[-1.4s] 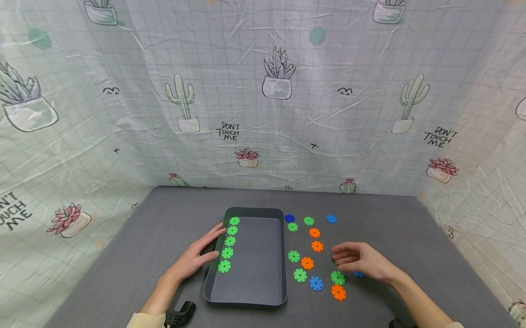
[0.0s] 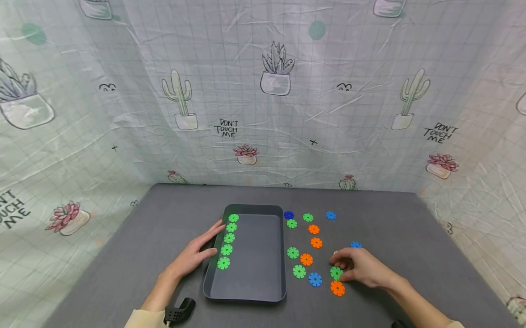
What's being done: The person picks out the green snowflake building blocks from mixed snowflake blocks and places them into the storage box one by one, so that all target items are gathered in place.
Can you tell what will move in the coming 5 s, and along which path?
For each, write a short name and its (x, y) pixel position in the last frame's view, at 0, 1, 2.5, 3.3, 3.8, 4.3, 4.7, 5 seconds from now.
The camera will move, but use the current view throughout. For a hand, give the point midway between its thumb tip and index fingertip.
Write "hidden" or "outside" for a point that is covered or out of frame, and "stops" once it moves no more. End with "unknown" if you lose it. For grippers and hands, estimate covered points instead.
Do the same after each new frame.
green snowflake block: (336, 272) (337, 268) (277, 222) (253, 216) (247, 213) (242, 212) (243, 214) (244, 216)
right hand: (333, 275) (334, 266) (279, 220) (254, 215) (248, 211) (243, 211) (243, 213) (244, 216)

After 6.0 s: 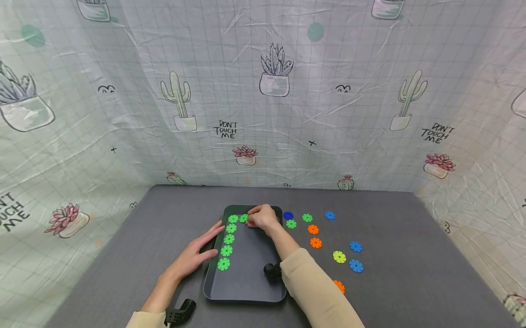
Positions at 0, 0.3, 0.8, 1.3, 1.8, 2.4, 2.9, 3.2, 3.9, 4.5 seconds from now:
right hand: (246, 217) (246, 215) (249, 211) (256, 205) (271, 212) (286, 222) (291, 235) (291, 240) (290, 249) (290, 252)

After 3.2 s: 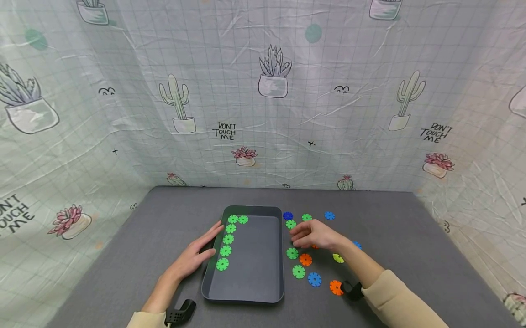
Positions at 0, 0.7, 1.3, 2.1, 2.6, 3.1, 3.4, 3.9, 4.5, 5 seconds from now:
green snowflake block: (292, 253) (292, 253) (292, 253) (292, 251) (294, 245) (292, 233) (287, 228) (271, 221) (256, 215) (243, 214)
right hand: (291, 240) (289, 249) (290, 253) (290, 254) (290, 244) (290, 230) (286, 224) (271, 219) (255, 212) (244, 212)

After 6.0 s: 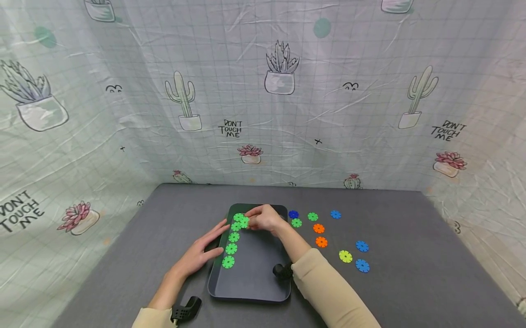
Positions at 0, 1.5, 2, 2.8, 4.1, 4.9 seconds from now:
right hand: (245, 221) (249, 221) (250, 220) (262, 203) (297, 201) (304, 205)

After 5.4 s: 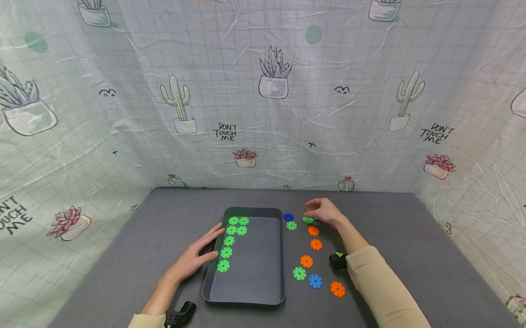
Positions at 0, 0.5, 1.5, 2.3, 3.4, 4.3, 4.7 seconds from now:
green snowflake block: (308, 220) (307, 219) (309, 219) (308, 215) (281, 211) (249, 217) (243, 218)
right hand: (303, 212) (305, 216) (306, 220) (306, 213) (281, 209) (250, 214) (243, 215)

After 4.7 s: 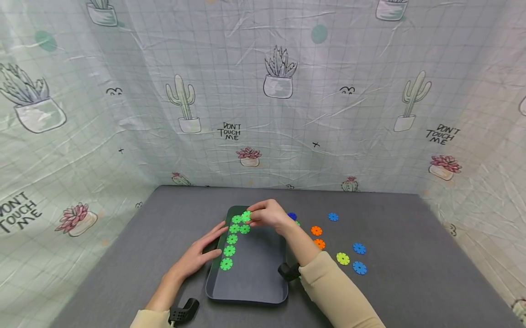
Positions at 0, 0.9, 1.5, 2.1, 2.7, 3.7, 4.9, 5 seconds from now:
green snowflake block: (247, 217) (244, 227) (243, 239) stops
right hand: (246, 214) (243, 226) (244, 237) (244, 237) (246, 233) (264, 213) (293, 211) (293, 212)

